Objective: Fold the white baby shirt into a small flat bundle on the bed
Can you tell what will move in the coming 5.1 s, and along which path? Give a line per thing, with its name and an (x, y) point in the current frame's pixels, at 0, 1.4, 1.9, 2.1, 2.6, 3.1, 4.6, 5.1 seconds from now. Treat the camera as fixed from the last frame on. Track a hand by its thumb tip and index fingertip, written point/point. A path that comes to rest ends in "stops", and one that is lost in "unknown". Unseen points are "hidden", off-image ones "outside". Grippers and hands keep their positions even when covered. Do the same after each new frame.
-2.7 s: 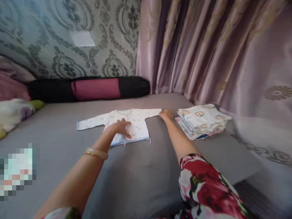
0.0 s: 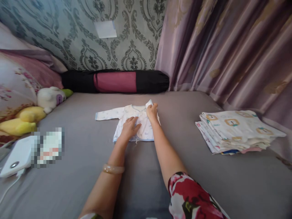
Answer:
left hand: (139, 125)/(139, 118) (136, 122)/(137, 115) (138, 124)/(137, 117) (138, 124)/(138, 117) (138, 125)/(139, 119) (139, 125)/(134, 119) (124, 119)/(125, 118) (95, 124)/(94, 119)
right hand: (150, 105)/(151, 103) (137, 115)/(136, 110) (141, 114)/(143, 109) (141, 113)/(143, 109) (147, 113)/(151, 107) (150, 112)/(155, 107) (110, 108)/(109, 109) (100, 114)/(97, 116)

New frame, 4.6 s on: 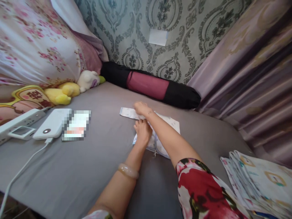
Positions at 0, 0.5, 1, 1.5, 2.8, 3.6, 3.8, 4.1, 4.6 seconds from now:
left hand: (147, 125)/(147, 123) (120, 119)/(119, 114) (133, 119)/(132, 115) (143, 125)/(145, 119) (143, 124)/(141, 125) (148, 126)/(150, 126) (147, 125)/(150, 126) (148, 125)/(150, 125) (149, 129)/(151, 123)
right hand: (136, 108)/(134, 108) (125, 110)/(121, 111) (146, 104)/(141, 105) (169, 113)/(162, 115) (149, 112)/(148, 108) (149, 118)/(145, 115) (147, 118)/(146, 113) (148, 117)/(147, 112) (150, 118)/(150, 112)

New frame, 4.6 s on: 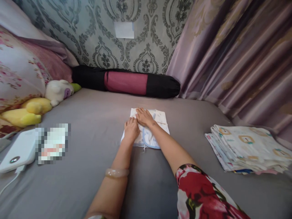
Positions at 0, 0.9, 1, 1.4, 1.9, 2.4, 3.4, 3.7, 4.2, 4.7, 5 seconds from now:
white baby shirt with blue trim: (146, 128) (146, 128) (147, 127) (146, 128) (146, 127) (147, 127) (148, 130) (148, 130) (148, 123) (149, 118) (148, 117)
left hand: (136, 126)/(138, 119) (143, 126)/(138, 120) (143, 126)/(138, 120) (143, 126)/(138, 120) (144, 126)/(138, 120) (144, 127)/(138, 120) (130, 142)/(126, 131) (128, 145)/(129, 135) (129, 124)/(129, 125) (131, 112)/(133, 111) (132, 111)/(132, 113)
right hand: (136, 115)/(136, 109) (143, 114)/(143, 110) (144, 113)/(144, 109) (150, 114)/(152, 110) (154, 128)/(155, 120) (148, 156)/(147, 142) (168, 142)/(165, 138) (171, 149)/(163, 140) (168, 130)/(165, 128) (166, 115)/(164, 113) (164, 114)/(164, 113)

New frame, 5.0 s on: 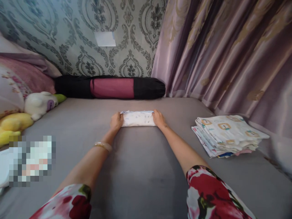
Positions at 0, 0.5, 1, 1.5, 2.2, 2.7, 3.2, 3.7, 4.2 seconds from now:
left hand: (121, 115)/(122, 116) (121, 113)/(120, 116) (130, 114)/(129, 112) (136, 119)/(136, 115) (132, 117)/(127, 113) (128, 115)/(125, 111) (129, 117)/(124, 114) (134, 118)/(131, 114) (135, 117)/(133, 113)
right hand: (153, 113)/(153, 113) (154, 113)/(154, 114) (149, 112)/(149, 111) (138, 120)/(136, 114) (141, 117)/(145, 113) (145, 116)/(149, 112) (146, 117)/(151, 113) (142, 117)/(145, 113) (140, 116)/(142, 111)

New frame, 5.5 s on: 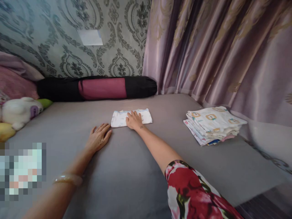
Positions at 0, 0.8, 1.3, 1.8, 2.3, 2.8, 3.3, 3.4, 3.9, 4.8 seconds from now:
right hand: (126, 117)/(127, 114) (119, 117)/(120, 112) (112, 120)/(113, 114) (119, 117)/(119, 112) (123, 118)/(122, 113) (133, 118)/(133, 113) (139, 116)/(141, 110) (139, 116)/(141, 111) (143, 113)/(141, 110) (145, 111)/(143, 111)

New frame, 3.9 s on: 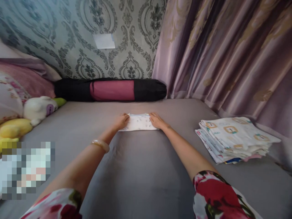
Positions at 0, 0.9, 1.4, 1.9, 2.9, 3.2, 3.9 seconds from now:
white baby shirt with blue trim: (139, 122) (138, 121) (141, 117) (142, 140) stops
left hand: (129, 118)/(130, 119) (124, 116)/(125, 115) (123, 115)/(125, 113) (118, 145)/(126, 144) (139, 139)/(140, 131) (139, 139)/(140, 131) (139, 139)/(135, 130)
right hand: (150, 118)/(148, 114) (152, 116)/(151, 115) (162, 115)/(157, 112) (167, 143)/(160, 145) (141, 141)/(140, 131) (141, 140)/(140, 131) (142, 139)/(146, 129)

